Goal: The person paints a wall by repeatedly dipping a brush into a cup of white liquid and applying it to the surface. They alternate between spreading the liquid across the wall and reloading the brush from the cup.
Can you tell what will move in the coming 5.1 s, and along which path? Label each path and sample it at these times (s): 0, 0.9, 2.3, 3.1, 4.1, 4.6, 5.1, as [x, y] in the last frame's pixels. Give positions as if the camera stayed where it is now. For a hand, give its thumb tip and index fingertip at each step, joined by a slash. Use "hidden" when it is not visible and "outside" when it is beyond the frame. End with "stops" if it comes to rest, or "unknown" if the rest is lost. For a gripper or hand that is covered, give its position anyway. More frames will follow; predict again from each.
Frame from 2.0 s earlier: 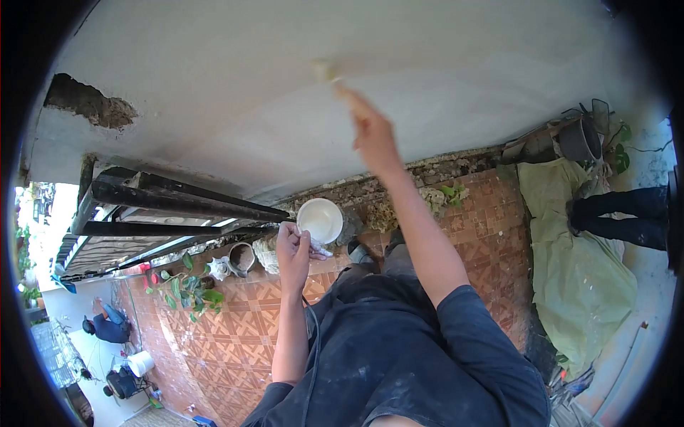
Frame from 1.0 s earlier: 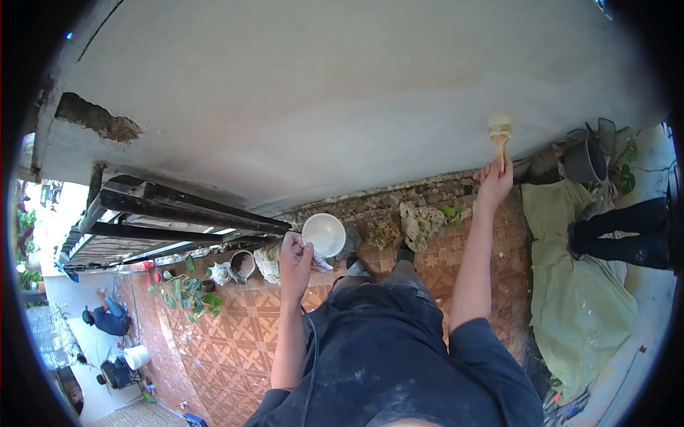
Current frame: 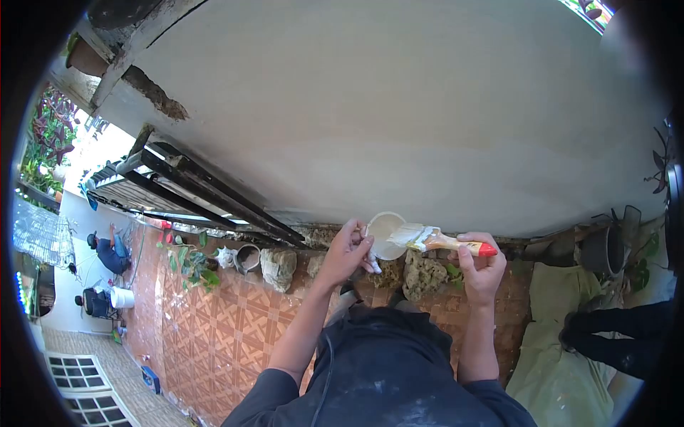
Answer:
wooden paintbrush with red tip: [438, 241] [381, 138] [417, 263] [520, 269] [522, 269] [541, 270] [524, 267]
white plastic paint cup: [386, 235] [366, 260] [390, 260] [493, 270] [500, 262] [508, 264] [505, 271]
left hand: [373, 237]/[368, 235] [352, 266]/[346, 265] [377, 259]/[372, 257] [485, 273]/[480, 272] [493, 267]/[488, 265] [501, 270]/[496, 268] [500, 274]/[494, 273]
right hand: [460, 246]/[462, 239] [408, 160]/[405, 144] [429, 280]/[435, 269] [523, 276]/[527, 264] [545, 272]/[539, 266] [553, 268]/[552, 263] [527, 267]/[527, 261]

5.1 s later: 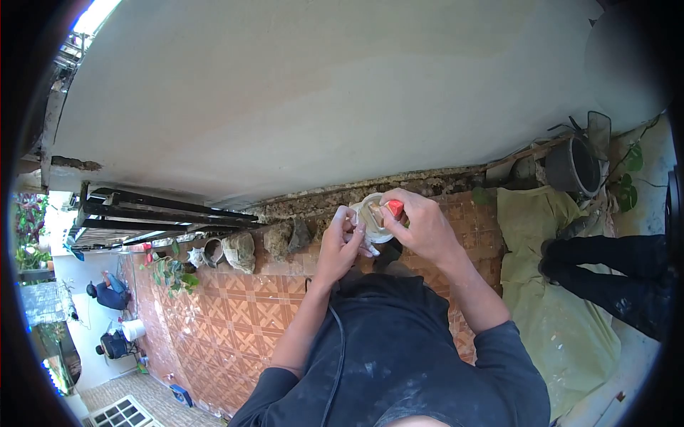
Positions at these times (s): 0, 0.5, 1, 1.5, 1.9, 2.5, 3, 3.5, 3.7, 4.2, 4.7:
wooden paintbrush with red tip: [383, 211] [417, 204] [419, 187] [490, 112] [500, 99] [500, 93] [503, 95] [503, 97] [503, 96] [497, 90] [497, 91]
white plastic paint cup: [374, 218] [374, 199] [369, 184] [355, 191] [345, 190] [321, 188] [313, 189] [313, 189] [319, 185] [313, 185] [290, 188]
left hand: [365, 222]/[358, 222] [361, 206]/[356, 206] [355, 190]/[351, 190] [340, 199]/[336, 197] [329, 198]/[324, 197] [306, 197]/[301, 197] [297, 197]/[291, 194] [290, 193]/[285, 189] [302, 192]/[298, 189] [290, 190]/[287, 175] [257, 187]/[263, 169]
right hand: [387, 211]/[389, 202] [447, 212]/[444, 207] [438, 217]/[430, 200] [495, 138]/[496, 124] [504, 122]/[505, 110] [504, 112]/[505, 103] [507, 114]/[507, 104] [508, 117]/[509, 107] [507, 115]/[508, 106] [500, 108]/[502, 100] [499, 109]/[501, 99]

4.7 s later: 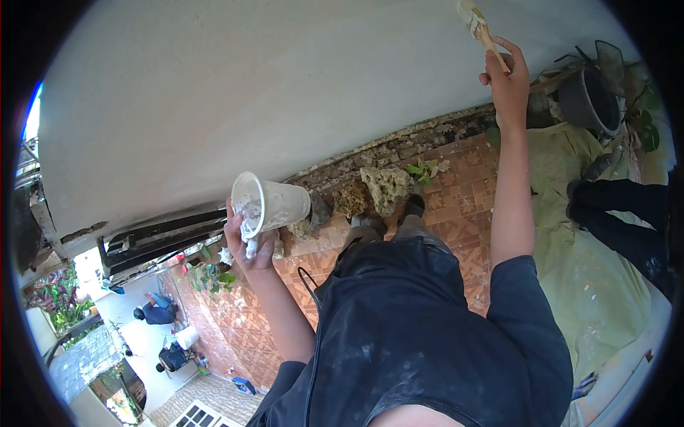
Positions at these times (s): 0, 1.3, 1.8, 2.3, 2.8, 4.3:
wooden paintbrush with red tip: [482, 31] [330, 85] [333, 185] [372, 189] [363, 194] [376, 213]
white plastic paint cup: [268, 204] [241, 204] [250, 197] [266, 210] [280, 212] [283, 198]
left hand: [235, 215]/[236, 193] [208, 221]/[218, 196] [212, 211]/[225, 183] [231, 224]/[230, 197] [252, 219]/[248, 203] [254, 209]/[251, 193]
right hand: [490, 53]/[490, 40] [349, 101]/[348, 88] [360, 188]/[352, 182] [400, 191]/[388, 183] [387, 192]/[379, 185] [409, 218]/[396, 202]

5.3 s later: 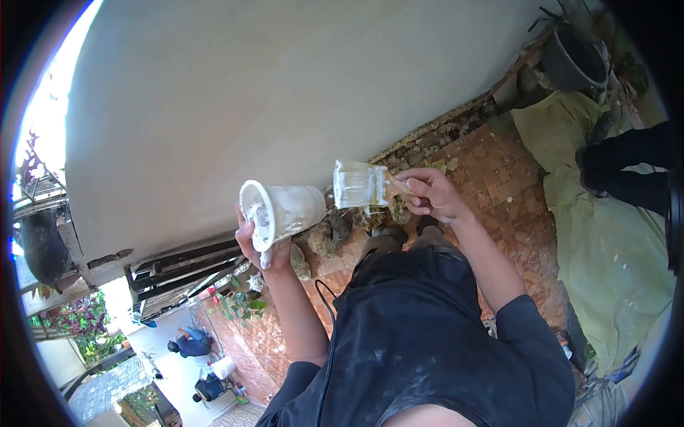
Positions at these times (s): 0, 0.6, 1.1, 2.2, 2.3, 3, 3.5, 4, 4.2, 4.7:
wooden paintbrush with red tip: [379, 186] [442, 54] [407, 23] [356, 51] [370, 47] [351, 48] [333, 50] [406, 24] [357, 25] [284, 92]
white plastic paint cup: [279, 212] [284, 200] [286, 212] [295, 218] [296, 216] [296, 214] [291, 218] [272, 211] [262, 219] [251, 222]
left hand: [244, 221]/[243, 192] [265, 212]/[259, 208] [270, 225]/[264, 221] [279, 229]/[272, 225] [279, 229]/[272, 225] [281, 227]/[274, 222] [278, 230]/[271, 225] [259, 219]/[255, 215] [252, 228]/[247, 223] [240, 229]/[237, 224]
right hand: [408, 181]/[393, 180] [458, 78]/[451, 65] [409, 39]/[409, 26] [377, 68]/[369, 55] [383, 70]/[374, 56] [370, 60]/[364, 53] [338, 70]/[337, 54] [401, 37]/[399, 28] [350, 42]/[358, 31] [279, 108]/[294, 91]

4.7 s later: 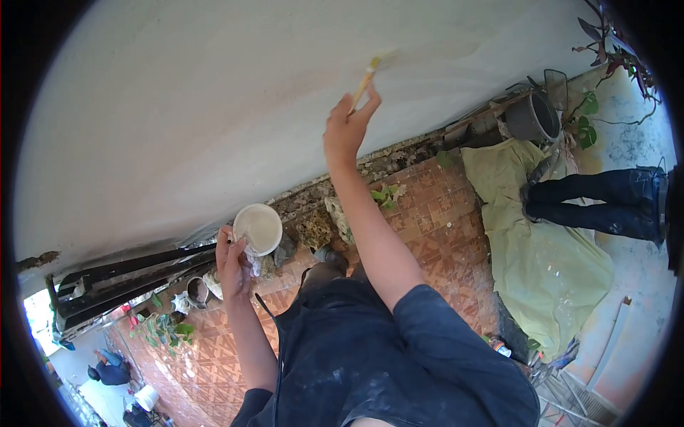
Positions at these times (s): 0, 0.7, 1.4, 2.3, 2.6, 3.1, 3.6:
wooden paintbrush with red tip: [366, 82] [401, 75] [433, 153] [441, 167] [451, 179] [453, 158] [436, 95]
white plastic paint cup: [258, 230] [315, 215] [389, 164] [414, 174] [413, 188] [375, 196] [307, 234]
left hand: [241, 238]/[234, 230] [301, 225]/[293, 221] [379, 175]/[369, 172] [404, 186]/[392, 186] [399, 195]/[386, 191] [361, 209]/[350, 208] [295, 248]/[282, 248]
right hand: [353, 97]/[373, 86] [413, 98]/[409, 81] [453, 163]/[437, 152] [463, 172]/[447, 165] [472, 183]/[454, 178] [479, 169]/[461, 165] [430, 117]/[434, 99]

